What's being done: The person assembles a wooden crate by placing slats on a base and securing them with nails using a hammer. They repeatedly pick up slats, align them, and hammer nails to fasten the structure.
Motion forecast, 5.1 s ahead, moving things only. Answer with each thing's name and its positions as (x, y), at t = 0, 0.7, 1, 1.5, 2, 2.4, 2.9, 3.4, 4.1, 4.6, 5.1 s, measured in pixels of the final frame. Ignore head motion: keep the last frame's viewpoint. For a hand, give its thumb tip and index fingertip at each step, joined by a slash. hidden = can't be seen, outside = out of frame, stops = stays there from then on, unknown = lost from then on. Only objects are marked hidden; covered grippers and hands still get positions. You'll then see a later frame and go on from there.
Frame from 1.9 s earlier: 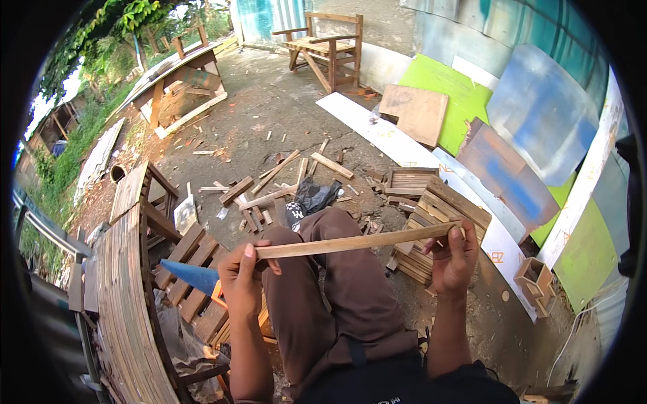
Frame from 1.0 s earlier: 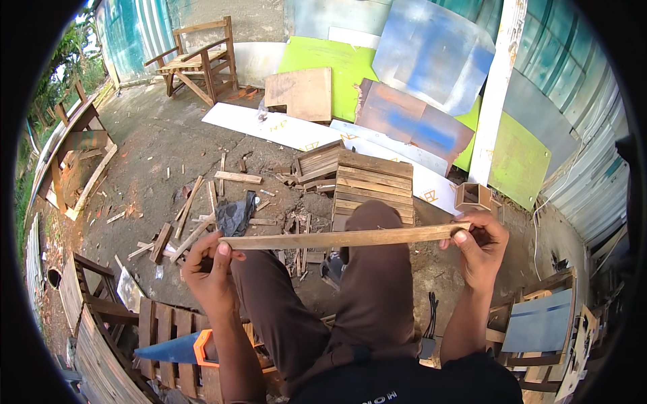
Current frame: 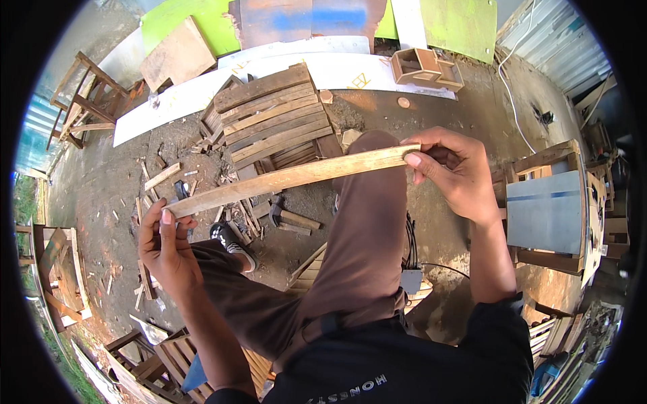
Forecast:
thin wooden slat with a grey-painted end: (291, 178) (267, 154) (278, 155) (292, 164) (292, 162) (292, 163) (293, 161) (292, 162) (294, 162) (294, 162) (290, 156)
left hand: (163, 216)/(160, 200) (202, 179)/(203, 175) (222, 178)/(224, 177) (247, 185)/(243, 183) (248, 184)/(243, 181) (246, 184)/(244, 181) (245, 183)/(245, 181) (242, 183)/(242, 182) (248, 184)/(245, 184) stops
right hand: (408, 158)/(404, 146) (329, 131)/(339, 127) (329, 138)/(341, 132) (336, 151)/(347, 143) (337, 150)/(347, 140) (337, 151)/(347, 141) (343, 150)/(347, 141) (347, 147)/(346, 143) (343, 148)/(347, 142) (343, 146)/(348, 141) (335, 136)/(342, 128)

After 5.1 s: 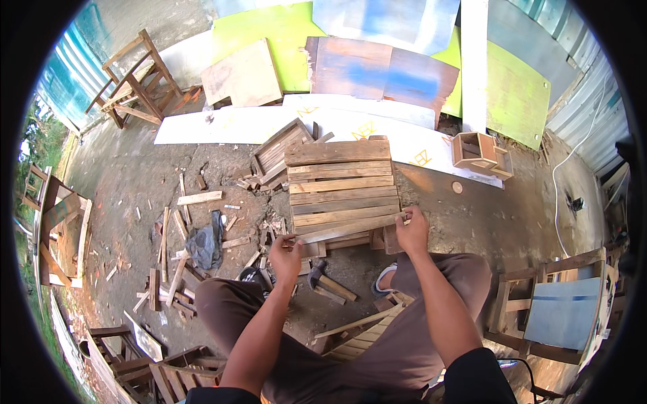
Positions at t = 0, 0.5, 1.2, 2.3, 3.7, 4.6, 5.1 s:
thin wooden slat with a grey-painted end: (349, 228) (372, 209) (369, 209) (347, 241) (350, 233) stops
left hand: (300, 242)/(293, 239) (316, 230)/(313, 232) (364, 240)/(360, 237) (307, 243)/(308, 241) (295, 239)/(294, 239) (295, 234)/(293, 239) (252, 208)/(248, 204)
right hand: (397, 219)/(405, 212) (420, 182)/(426, 177) (381, 167)/(384, 155) (381, 245)/(379, 230) (398, 234)/(404, 223) (400, 231)/(407, 220) (349, 269)/(353, 266)

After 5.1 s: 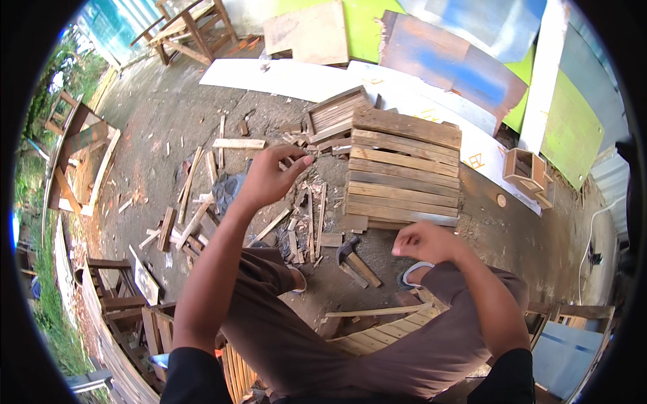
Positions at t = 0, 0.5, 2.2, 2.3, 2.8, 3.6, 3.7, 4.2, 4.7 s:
small metal nail: hidden hidden hidden hidden hidden hidden (335, 266) (362, 261) (368, 250)
left hand: (310, 161)/(303, 156) (261, 198)/(258, 194) (288, 195)/(285, 185) (295, 194)/(292, 184) (337, 186)/(334, 171) (337, 212)/(334, 199) (340, 214)/(337, 200) (357, 221)/(351, 213) (370, 253)/(365, 254)
right hand: (394, 253)/(396, 251) (314, 260)/(314, 257) (328, 246)/(329, 246) (327, 256)/(331, 254) (326, 268)/(329, 263) (327, 272)/(332, 271) (331, 276)/(334, 273) (356, 271)/(360, 269) (365, 253)/(371, 256)

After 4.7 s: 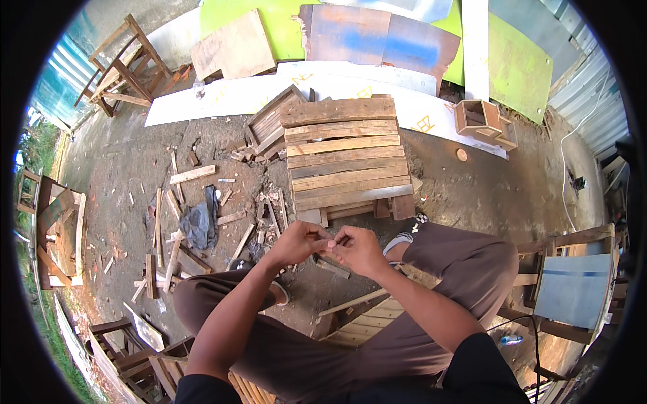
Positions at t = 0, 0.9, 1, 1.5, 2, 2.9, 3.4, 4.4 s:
small metal nail: (331, 241) (325, 250) (327, 253) (293, 198) hidden hidden hidden hidden
left hand: (332, 244)/(329, 246) (326, 256)/(322, 253) (326, 263)/(322, 258) (301, 197)/(289, 199) (312, 204)/(298, 200) (313, 205)/(301, 201) (309, 202)/(299, 194) (312, 202)/(310, 197)
right hand: (329, 245)/(335, 247) (346, 226)/(344, 218) (346, 219)/(344, 212) (326, 199)/(325, 193) (318, 203)/(320, 199) (317, 206)/(318, 203) (318, 204)/(316, 201) (385, 188)/(376, 177)

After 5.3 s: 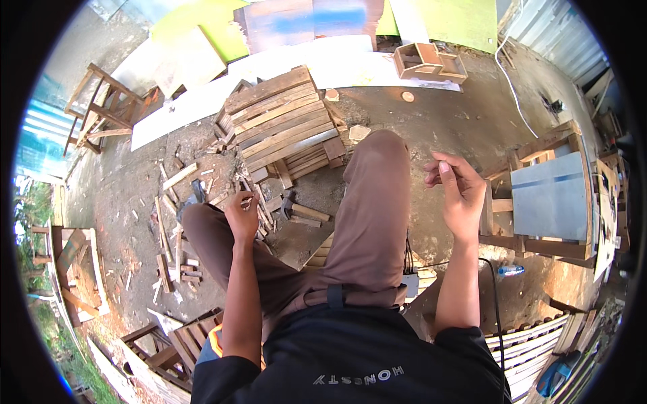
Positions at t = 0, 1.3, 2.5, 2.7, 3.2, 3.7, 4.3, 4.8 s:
claw hammer with wooden handle: (304, 210) (304, 210) (304, 210) (304, 210) (304, 210) (311, 216) (305, 213) (312, 197)
left hand: (256, 193)/(251, 192) (251, 185)/(247, 184) (257, 174)/(254, 171) stops
right hand: (441, 164)/(431, 153) (320, 144)/(319, 148) (333, 150)/(329, 152) (328, 154)/(325, 157) (319, 198)/(319, 199) (317, 223)/(321, 215) (307, 223)/(315, 216) (322, 214)/(336, 215)

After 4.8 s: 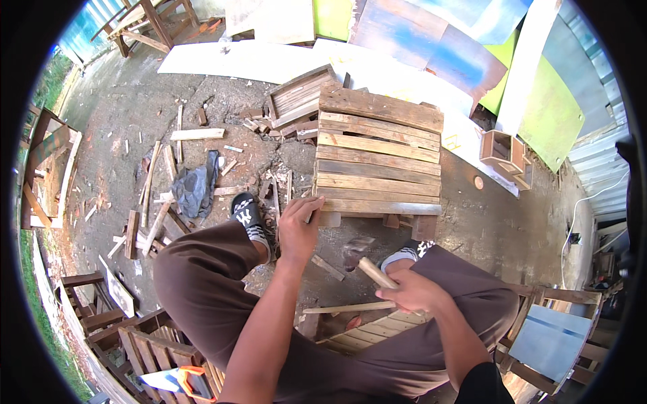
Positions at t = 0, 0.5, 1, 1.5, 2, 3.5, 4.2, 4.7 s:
claw hammer with wooden handle: (374, 271) (394, 228) (356, 226) (355, 226) (360, 231) (413, 201) (566, 244) (564, 240)
left hand: (318, 208)/(322, 198) (318, 208)/(324, 197) (319, 207)/(314, 193) (319, 209)/(315, 197) (321, 206)/(313, 197) (312, 199)/(307, 194) (376, 219)/(384, 205) (385, 213)/(379, 203)
right hand: (377, 293)/(389, 299) (384, 257)/(386, 268) (360, 244)/(360, 249) (354, 245)/(357, 247) (364, 247)/(359, 245) (413, 216)/(395, 232) (546, 249)/(524, 242) (546, 251)/(521, 245)

